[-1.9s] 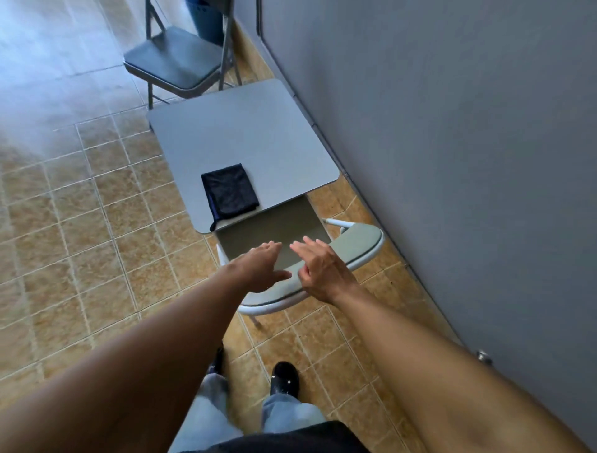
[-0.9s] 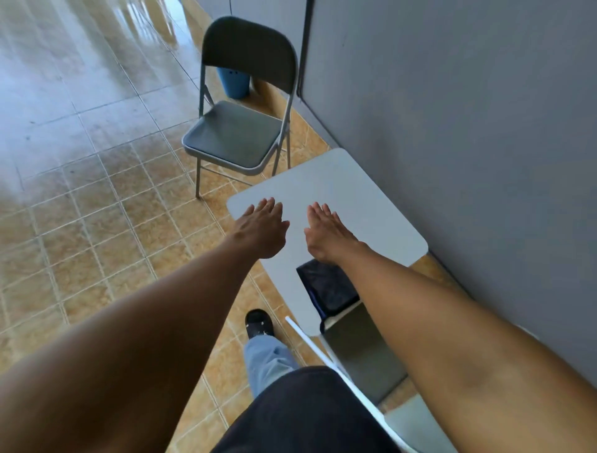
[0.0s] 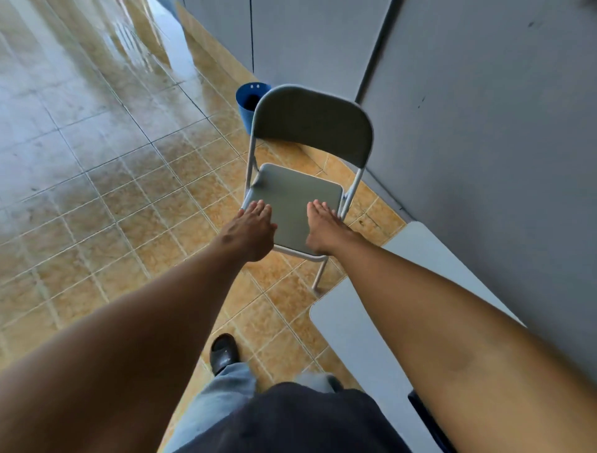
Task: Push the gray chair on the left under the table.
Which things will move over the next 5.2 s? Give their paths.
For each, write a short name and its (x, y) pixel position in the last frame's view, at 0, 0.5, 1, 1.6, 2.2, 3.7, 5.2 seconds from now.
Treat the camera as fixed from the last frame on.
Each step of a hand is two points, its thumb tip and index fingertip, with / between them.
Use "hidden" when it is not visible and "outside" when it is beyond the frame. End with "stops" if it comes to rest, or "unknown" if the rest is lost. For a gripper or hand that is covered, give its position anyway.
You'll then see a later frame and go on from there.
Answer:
gray folding chair: (295, 191) (295, 191) (295, 191) (295, 191) (295, 191) (306, 218) (324, 221)
left hand: (274, 222)/(266, 201) (203, 134)/(203, 118) (196, 70)/(202, 58) (254, 33)/(273, 29) (322, 82)/(341, 90) (294, 136)/(302, 150) (311, 150)/(327, 166)
right hand: (311, 233)/(313, 198) (233, 169)/(241, 147) (230, 112)/(246, 99) (265, 79)/(295, 87) (297, 74)/(315, 111) (261, 146)/(287, 164) (283, 166)/(308, 186)

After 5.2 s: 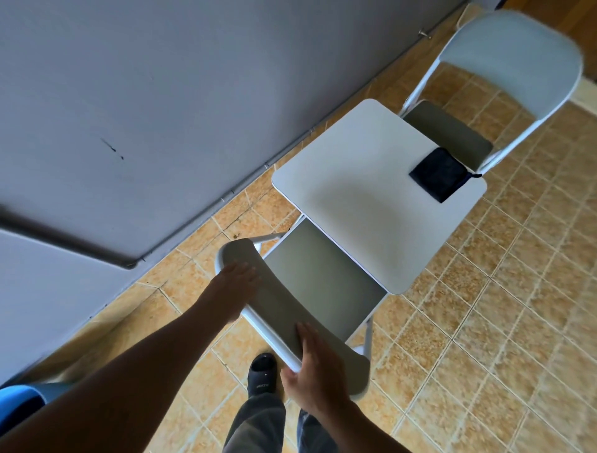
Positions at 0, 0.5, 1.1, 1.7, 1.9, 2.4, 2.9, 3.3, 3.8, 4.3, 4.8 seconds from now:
gray folding chair: (308, 290) (306, 280) (313, 275) (306, 264) (304, 262) (300, 257) (306, 257) (525, 77) stops
left hand: (224, 323)/(249, 294) (240, 297)/(247, 285) (243, 285)/(260, 275) (234, 273)/(251, 261) (234, 266)/(251, 253) (220, 258)/(240, 246) (237, 266)/(250, 251) (384, 208)/(389, 191) (575, 141)/(564, 122) (588, 88)/(576, 80) outside
right hand: (280, 370)/(299, 323) (287, 346)/(300, 305) (299, 344)/(310, 303) (289, 321)/(300, 284) (289, 317)/(298, 280) (283, 311)/(289, 278) (280, 321)/(294, 277) (419, 227)/(427, 199) (587, 165)/(594, 132) outside outside

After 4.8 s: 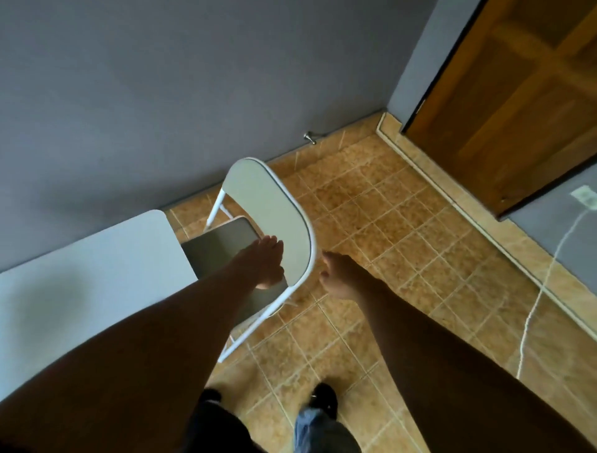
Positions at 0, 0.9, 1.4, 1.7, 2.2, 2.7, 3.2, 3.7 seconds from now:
gray folding chair: (244, 245) (244, 245) (244, 245) (254, 253) (245, 257) (238, 259) (235, 259) (235, 255)
left hand: (282, 263)/(281, 235) (317, 206)/(277, 192) (308, 207)/(260, 220) (310, 223)/(276, 231) (299, 230)/(267, 233) (286, 234)/(254, 235) (283, 233)/(252, 233) (279, 210)/(250, 221)
right hand: (324, 272)/(324, 257) (317, 187)/(286, 172) (285, 180)/(264, 188) (268, 183)/(261, 195) (260, 181)/(250, 202) (246, 186)/(233, 205) (244, 191)/(231, 206) (259, 186)/(231, 195)

